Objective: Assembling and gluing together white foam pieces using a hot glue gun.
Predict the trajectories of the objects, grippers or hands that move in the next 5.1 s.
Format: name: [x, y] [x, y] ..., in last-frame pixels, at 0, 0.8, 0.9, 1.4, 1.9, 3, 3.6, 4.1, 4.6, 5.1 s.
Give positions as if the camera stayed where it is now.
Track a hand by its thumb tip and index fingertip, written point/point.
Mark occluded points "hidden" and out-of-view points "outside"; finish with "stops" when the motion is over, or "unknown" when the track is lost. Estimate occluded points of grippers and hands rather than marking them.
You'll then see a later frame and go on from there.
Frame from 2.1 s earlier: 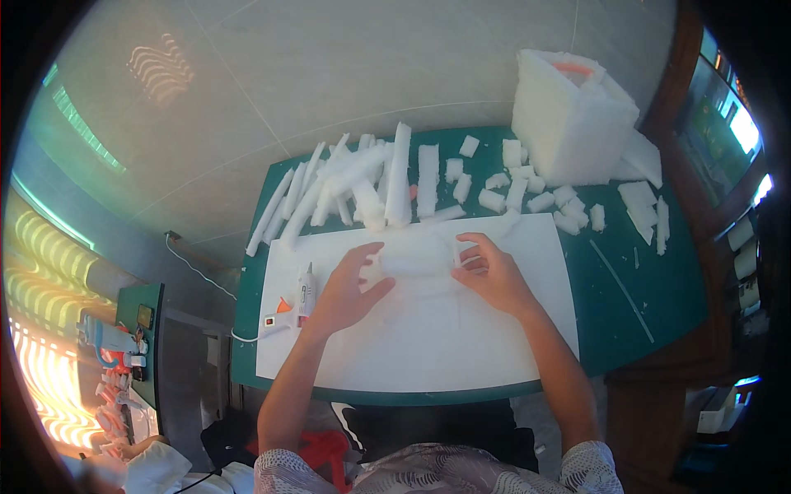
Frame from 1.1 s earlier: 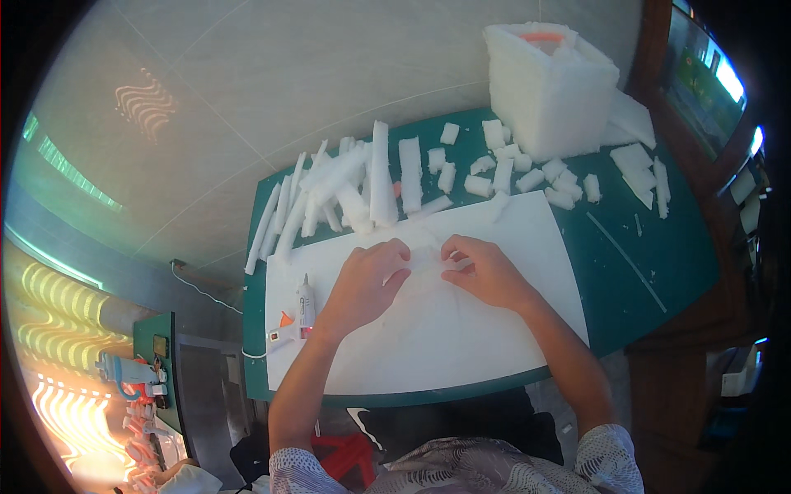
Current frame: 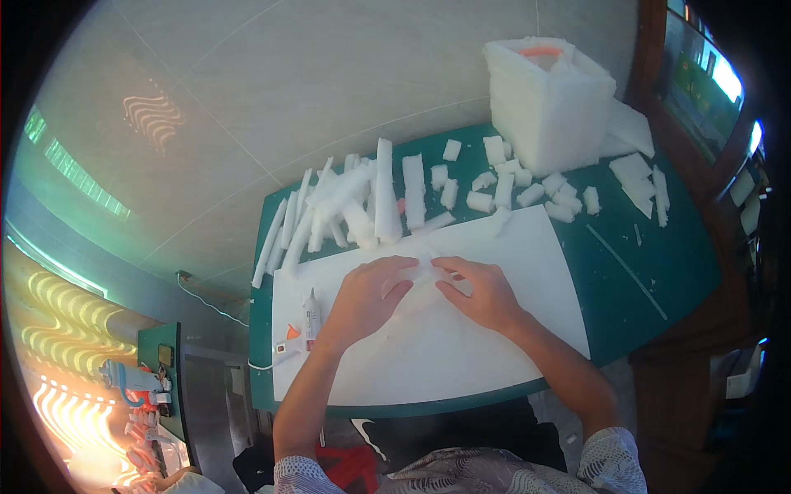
rectangular white foam frame: [423, 274] [424, 273] [423, 274] [422, 275] [406, 273] [504, 139] [556, 23] [545, 50] stops
left hand: [409, 286]/[413, 265] [409, 290]/[415, 263] [410, 289]/[417, 266] [407, 290]/[415, 264] [348, 253]/[353, 234] [297, 334]/[301, 323] [295, 357]/[297, 346] [289, 349]/[291, 342] [296, 281]/[287, 265] [394, 214]/[370, 204]
right hand: [439, 287]/[435, 266] [440, 287]/[433, 262] [440, 289]/[432, 263] [439, 290]/[431, 265] [445, 274]/[452, 248] [551, 150]/[560, 126] [582, 40]/[592, 44] [615, 88]/[614, 95] [514, 230]/[517, 229] [500, 246]/[503, 244]

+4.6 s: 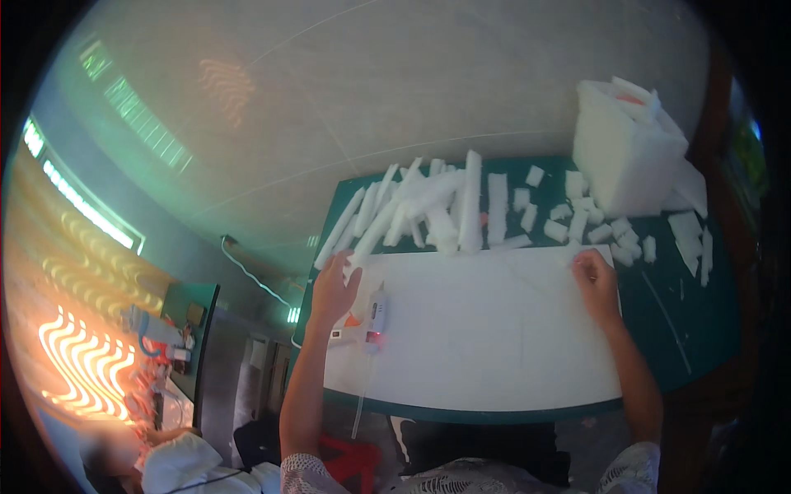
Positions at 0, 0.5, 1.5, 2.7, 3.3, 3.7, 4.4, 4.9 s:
long white foam strip: [433, 193] [425, 193] [440, 173] [500, 192] [476, 193] [471, 177] [474, 187] [463, 152]
long white foam strip: [471, 201] [471, 201] [471, 201] [471, 201] [471, 201] [477, 193] [469, 167] [460, 126]
thin white foam strip: [497, 207] [497, 207] [497, 207] [497, 207] [497, 207] [497, 207] [486, 201] [478, 180]
left hand: [358, 272]/[351, 255] [471, 226]/[447, 212] [422, 218]/[421, 214] [492, 211]/[487, 196] [475, 219]/[457, 210] [467, 206]/[446, 191] [454, 196]/[451, 186] [447, 154]/[438, 127]
right hand: [576, 263]/[578, 262] [561, 275]/[565, 274] [558, 278]/[559, 271] [553, 284]/[555, 278] [550, 285]/[552, 277] [547, 285]/[549, 275] [551, 286]/[552, 280] [549, 287]/[551, 282]

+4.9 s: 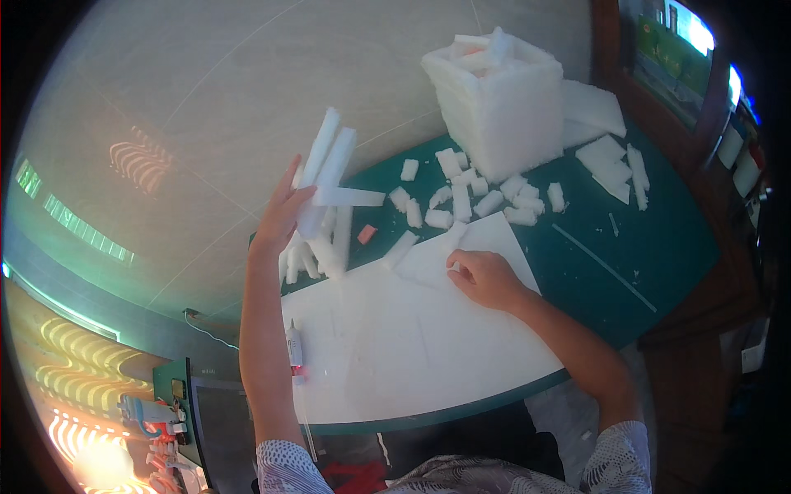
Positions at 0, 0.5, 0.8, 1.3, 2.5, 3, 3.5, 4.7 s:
long white foam strip: [330, 177] [342, 180] [339, 173] [342, 223] [393, 312] [399, 312] [416, 318] [424, 325]
long white foam strip: [316, 154] [331, 156] [322, 144] [334, 204] [375, 300] [383, 300] [412, 284] [386, 295]
thin white foam strip: [349, 198] [358, 204] [350, 205] [391, 230] [383, 210] stops
small white foam block: [439, 219] [439, 219] [439, 219] [439, 219] [439, 219] [439, 219] [439, 219] [384, 334]
left hand: [309, 187]/[301, 162] [326, 189]/[315, 158] [326, 181]/[316, 150] [325, 237]/[322, 204] [366, 339]/[351, 307] [373, 336]/[360, 305] [384, 346]/[368, 319] [398, 354]/[380, 319]
right hand: [453, 276]/[454, 270] [367, 233]/[356, 182] [359, 237]/[354, 224] [392, 229]/[389, 201] [444, 307]/[431, 274] [449, 308]/[442, 279] [470, 283]/[463, 249] [391, 351]/[383, 315]

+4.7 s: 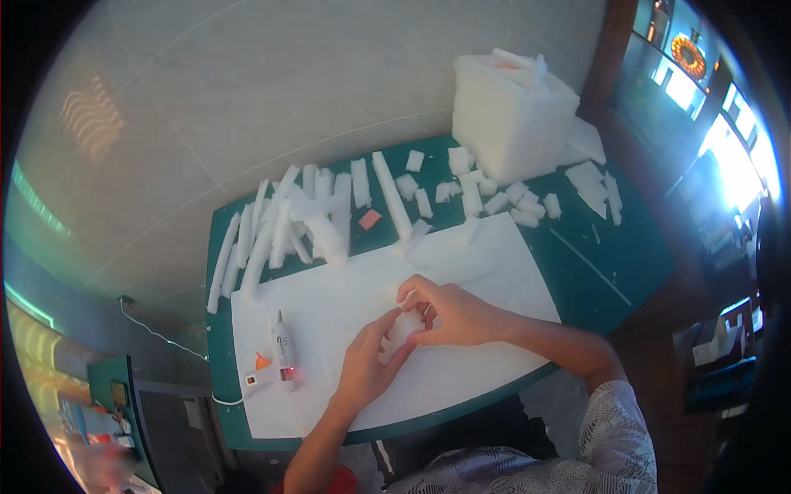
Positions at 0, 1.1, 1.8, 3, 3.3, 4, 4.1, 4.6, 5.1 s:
long white foam strip: [476, 296] [476, 296] [476, 296] [476, 296] [476, 296] [413, 316] [415, 318] [424, 320] [408, 345]
small white foam block: [407, 325] [384, 318] [385, 313] [390, 326] [389, 328] [363, 330] [359, 330] [335, 332] [335, 332]
small white foam block: [496, 203] [434, 218] [407, 304] [524, 261] [517, 273] [507, 266] stops
left hand: [412, 348]/[396, 309] [396, 335]/[379, 303] [399, 330]/[379, 297] [400, 341]/[386, 315] [399, 342]/[384, 318] [356, 325]/[348, 293] [356, 334]/[349, 302] [240, 387]/[232, 359] [268, 382]/[269, 352]
right hand: [414, 343]/[400, 305] [425, 238]/[422, 218] [413, 329]/[404, 285] [524, 274]/[527, 250] [524, 288]/[517, 260] [430, 330]/[410, 306] [431, 330]/[411, 307] [433, 332]/[413, 301] [422, 351]/[399, 323]

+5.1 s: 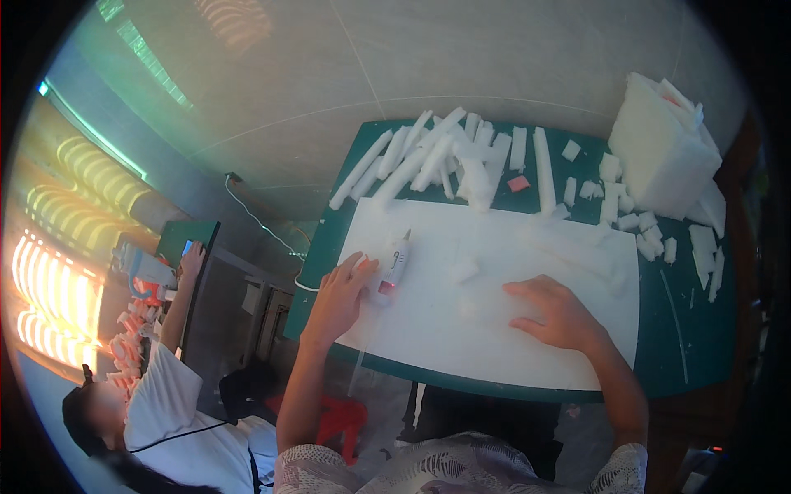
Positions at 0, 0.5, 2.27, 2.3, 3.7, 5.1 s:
hot glue gun: [391, 269] [388, 276] [380, 317] [380, 317] [406, 274] [406, 274]
long white foam strip: [509, 309] [496, 294] [500, 304] [501, 304] [495, 303] [490, 304]
small white foam block: [465, 270] [465, 270] [465, 270] [465, 270] [489, 237] [443, 300]
left hand: [357, 291]/[372, 264] [364, 291]/[376, 269] [383, 332]/[377, 327] [383, 332]/[378, 326] [468, 246]/[483, 233] [433, 315]/[433, 291]
right hand: [517, 321]/[511, 285] [496, 307]/[490, 271] [492, 321]/[489, 290] stops

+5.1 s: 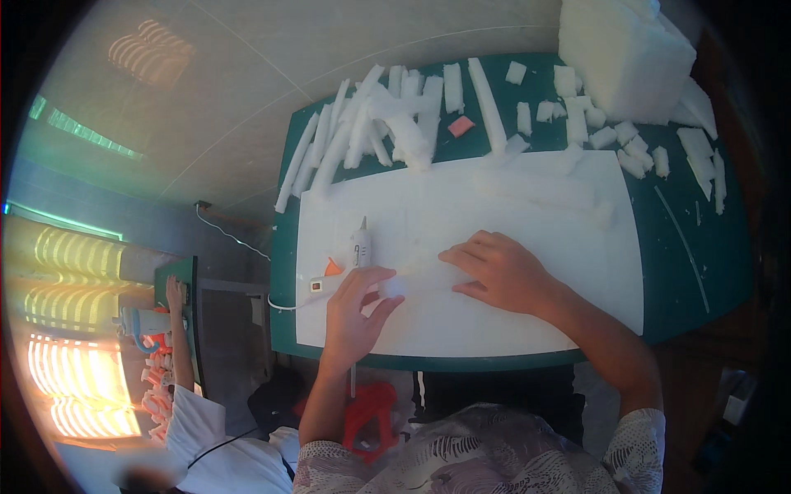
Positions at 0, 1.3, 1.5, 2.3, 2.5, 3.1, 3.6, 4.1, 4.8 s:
long white foam strip: [455, 273] [456, 277] [455, 277] [454, 275] [454, 275] [459, 255] [446, 242] [425, 291] [420, 285]
small white foam block: [392, 287] [402, 283] [404, 284] [403, 277] [403, 277] [417, 244] [438, 208] [421, 217] [474, 238]
left hand: [397, 298]/[390, 273] [409, 292]/[406, 273] [410, 292]/[407, 274] [408, 296]/[403, 259] [406, 296]/[393, 254] [391, 301]/[394, 295] [460, 291]/[443, 244] [409, 278]/[446, 269] [396, 277]/[404, 252]

